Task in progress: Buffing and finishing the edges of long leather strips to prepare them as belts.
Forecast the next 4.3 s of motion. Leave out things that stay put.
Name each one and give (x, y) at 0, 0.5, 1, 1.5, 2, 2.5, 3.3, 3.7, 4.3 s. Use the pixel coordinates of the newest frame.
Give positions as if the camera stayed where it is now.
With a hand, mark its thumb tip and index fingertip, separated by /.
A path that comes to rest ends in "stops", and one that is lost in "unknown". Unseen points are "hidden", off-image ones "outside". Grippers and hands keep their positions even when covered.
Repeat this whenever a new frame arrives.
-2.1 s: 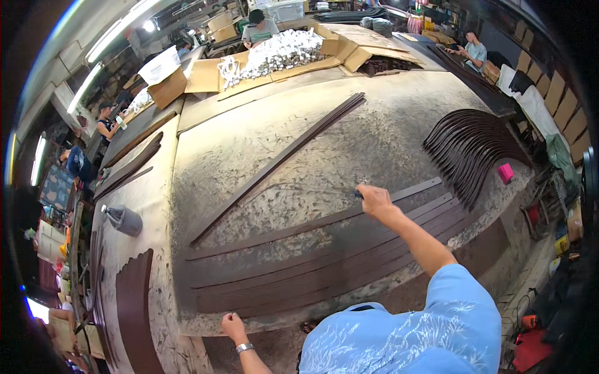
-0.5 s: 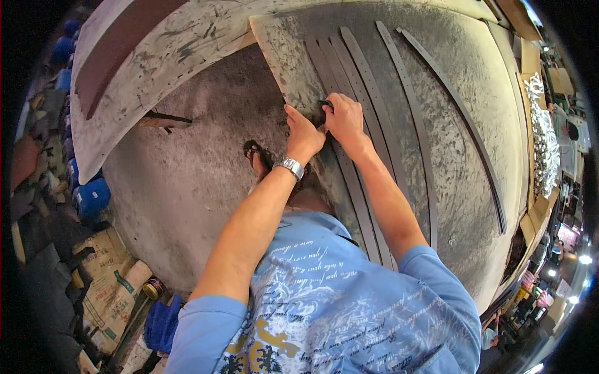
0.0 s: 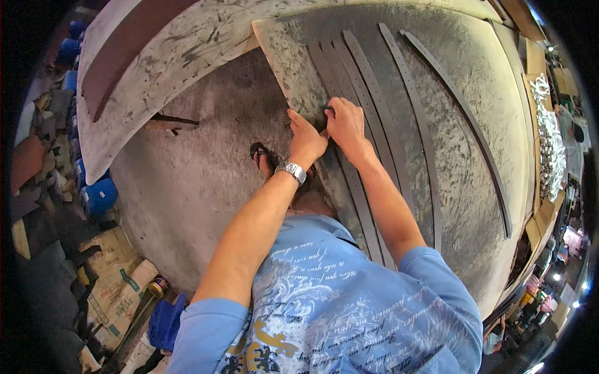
right hand: (327, 109)/(330, 107) (329, 104)/(333, 99) (327, 108)/(330, 103) (327, 109)/(328, 106) (333, 114)/(338, 108) (326, 106)/(331, 101) (326, 108)/(330, 104) (336, 107)/(342, 103) (326, 110)/(329, 107)

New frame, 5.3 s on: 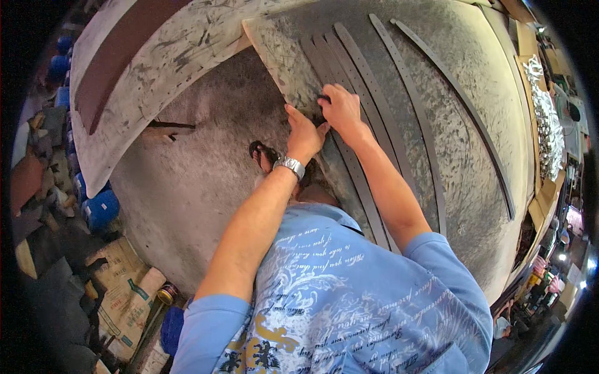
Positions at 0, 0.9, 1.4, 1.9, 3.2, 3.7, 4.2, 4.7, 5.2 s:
dark blue-black buffing cloth: (324, 99) (324, 97) (328, 100) (324, 105) (332, 108) (321, 99) (321, 99) (334, 87) (320, 102)
right hand: (323, 101)/(326, 97) (322, 95)/(323, 94) (326, 101)/(329, 94) (323, 104)/(327, 102) (330, 107)/(336, 102) (321, 100)/(326, 96) (321, 99)/(325, 97) (331, 90)/(334, 87) (321, 97)/(324, 96)

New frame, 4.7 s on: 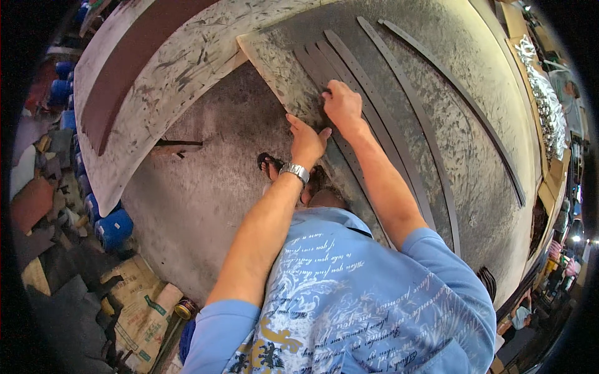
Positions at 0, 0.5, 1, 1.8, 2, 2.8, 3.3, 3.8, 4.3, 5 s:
dark blue-black buffing cloth: (327, 92) (315, 108) (326, 116) (316, 109) (315, 102) (351, 105) (345, 151) (345, 150) (343, 148) (347, 162)
left hand: (325, 129)/(283, 114) (322, 130)/(281, 111) (323, 132)/(282, 114) (324, 132)/(282, 114) (325, 131)/(284, 112) (323, 130)/(279, 115) (321, 119)/(308, 103) (314, 100)/(309, 104) (315, 100)/(313, 104) (311, 103)/(308, 101)
right hand: (325, 95)/(327, 92) (316, 103)/(318, 102) (322, 118)/(327, 112) (317, 110)/(321, 106) (316, 106)/(320, 103) (345, 108)/(353, 103) (355, 156)/(350, 144) (356, 156)/(351, 146) (353, 152)/(349, 145) (346, 171)/(350, 162)

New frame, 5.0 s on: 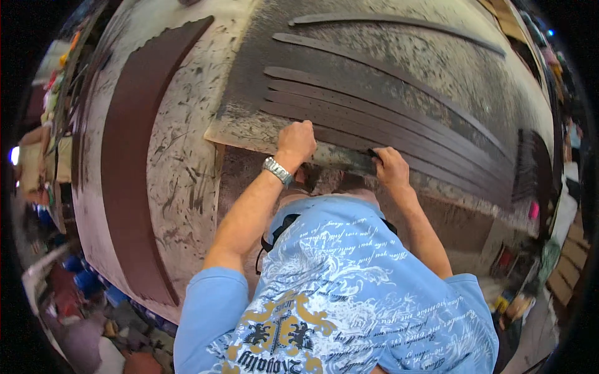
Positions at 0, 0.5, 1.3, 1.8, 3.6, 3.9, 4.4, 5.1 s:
dark blue-black buffing cloth: (373, 153) (380, 158) (318, 107) (273, 107) (267, 110) (267, 112) (268, 107) (264, 92)
long brown leather strip: (389, 163) (398, 164) (409, 169) stops
left hand: (310, 133)/(305, 133) (269, 110)/(264, 115) (342, 147)/(325, 117) (328, 153)/(319, 138) (330, 153)/(318, 127) (329, 152)/(318, 125) (327, 153)/(312, 129) (322, 147)/(311, 122)
right hand: (377, 160)/(375, 152) (381, 161)/(384, 155) (317, 114)/(324, 108) (275, 121)/(275, 115) (273, 121)/(273, 115) (271, 124)/(272, 117) (270, 119)/(271, 112) (263, 102)/(268, 95)

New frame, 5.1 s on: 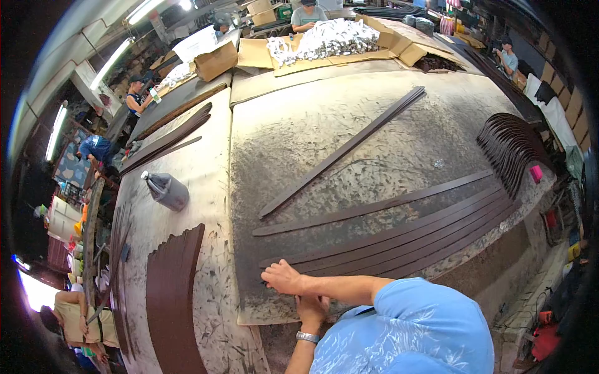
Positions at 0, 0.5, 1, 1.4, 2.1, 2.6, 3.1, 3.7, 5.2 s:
dark blue-black buffing cloth: (266, 280) (309, 254) (289, 277) (280, 278) (276, 281) (268, 267) (282, 285) (271, 268) (334, 256)
left hand: (329, 298)/(312, 283) (298, 284)/(275, 281) (345, 290)/(323, 276) (345, 289)/(322, 279) (346, 292)/(326, 283) (345, 290)/(324, 278) (342, 290)/(325, 279) (333, 282)/(311, 272) (280, 282)/(270, 274)
right hand: (269, 287)/(270, 281) (310, 258)/(313, 252) (291, 282)/(293, 273) (279, 281)/(278, 276) (278, 282)/(278, 279) (272, 274)/(273, 267) (283, 285)/(282, 281) (275, 271)/(275, 267) (337, 260)/(329, 252)

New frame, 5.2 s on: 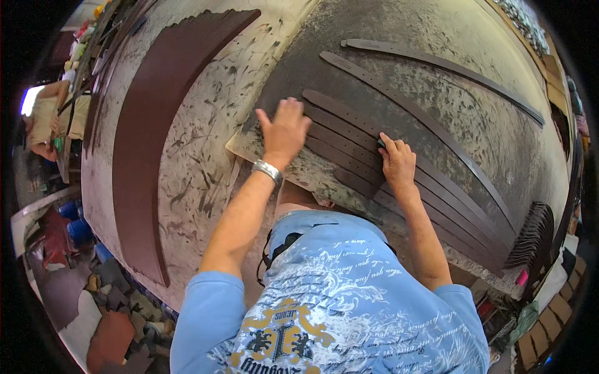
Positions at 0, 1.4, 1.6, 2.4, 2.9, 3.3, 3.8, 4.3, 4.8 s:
dark blue-black buffing cloth: (382, 143) (451, 192) (460, 201) (507, 216) (483, 200) (475, 199) (478, 202) (503, 195) (499, 198)
small black pad: hidden (446, 177) (460, 188) (480, 178) (490, 173) (485, 169) hidden hidden hidden
left hand: (308, 123)/(303, 107) (455, 184)/(452, 173) (462, 197)/(459, 185) (487, 178)/(485, 179) (491, 181)/(488, 178) (484, 170)/(484, 176) (488, 172)/(488, 179) (479, 200)/(484, 199) (473, 207)/(471, 203)
right hand: (381, 150)/(382, 136) (445, 196)/(456, 187) (456, 210)/(469, 195) (496, 229)/(503, 233) (491, 200)/(505, 193) (482, 198)/(500, 185) (487, 193)/(506, 182) (489, 208)/(506, 196) (485, 214)/(495, 202)

